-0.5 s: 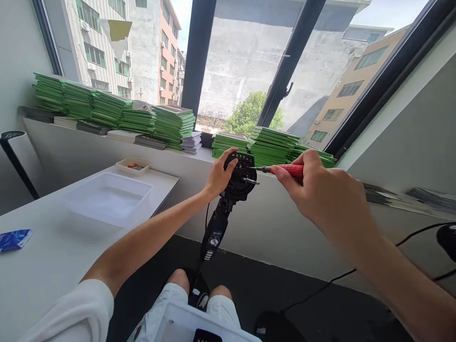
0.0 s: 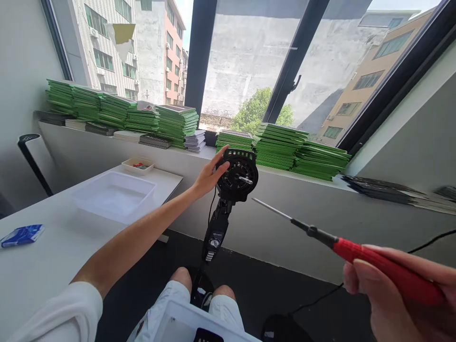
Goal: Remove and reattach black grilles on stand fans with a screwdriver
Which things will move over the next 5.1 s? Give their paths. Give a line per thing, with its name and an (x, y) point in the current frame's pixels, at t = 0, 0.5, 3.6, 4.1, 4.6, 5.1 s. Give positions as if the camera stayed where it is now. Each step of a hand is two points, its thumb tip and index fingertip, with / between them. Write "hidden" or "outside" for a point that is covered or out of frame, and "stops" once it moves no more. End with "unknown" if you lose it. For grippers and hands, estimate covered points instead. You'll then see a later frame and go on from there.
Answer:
red-handled screwdriver: (291, 260) outside hidden hidden hidden (262, 190)
left hand: (229, 163)/(229, 146) (209, 202)/(213, 184) (228, 172)/(229, 173) (232, 174)/(234, 174) stops

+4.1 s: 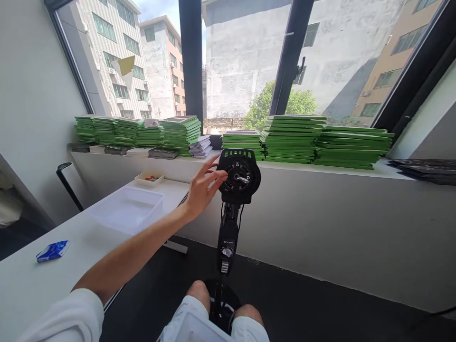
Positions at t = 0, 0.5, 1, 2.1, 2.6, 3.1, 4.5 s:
red-handled screwdriver: hidden hidden (245, 190) (245, 185) (248, 175) (244, 159) (247, 162)
left hand: (224, 176)/(228, 176) (224, 175)/(225, 177) (224, 175)/(227, 174) (225, 174)/(228, 175) (223, 173)/(228, 173) (222, 175)/(227, 172) (223, 172)/(220, 148)

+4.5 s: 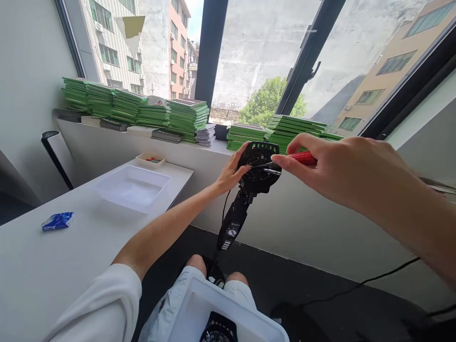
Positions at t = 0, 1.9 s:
right hand: (283, 158)/(297, 151) (250, 175)/(249, 182)

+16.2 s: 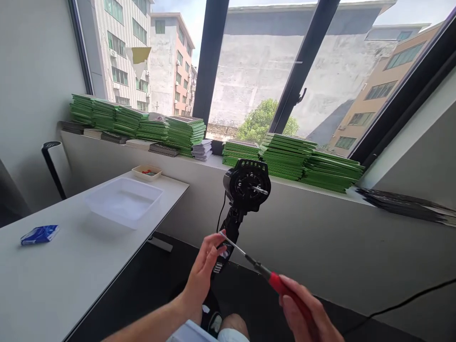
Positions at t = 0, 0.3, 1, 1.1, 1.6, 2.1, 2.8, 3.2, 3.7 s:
red-handled screwdriver: hidden (283, 208) (276, 203) (276, 203) (276, 194) (273, 193) (272, 190) (276, 189) (276, 188)
left hand: (213, 246)/(223, 237) (237, 164)/(235, 153) (236, 165)/(247, 166) (236, 166)/(247, 167) (234, 166)/(247, 167) (242, 173)/(245, 170) stops

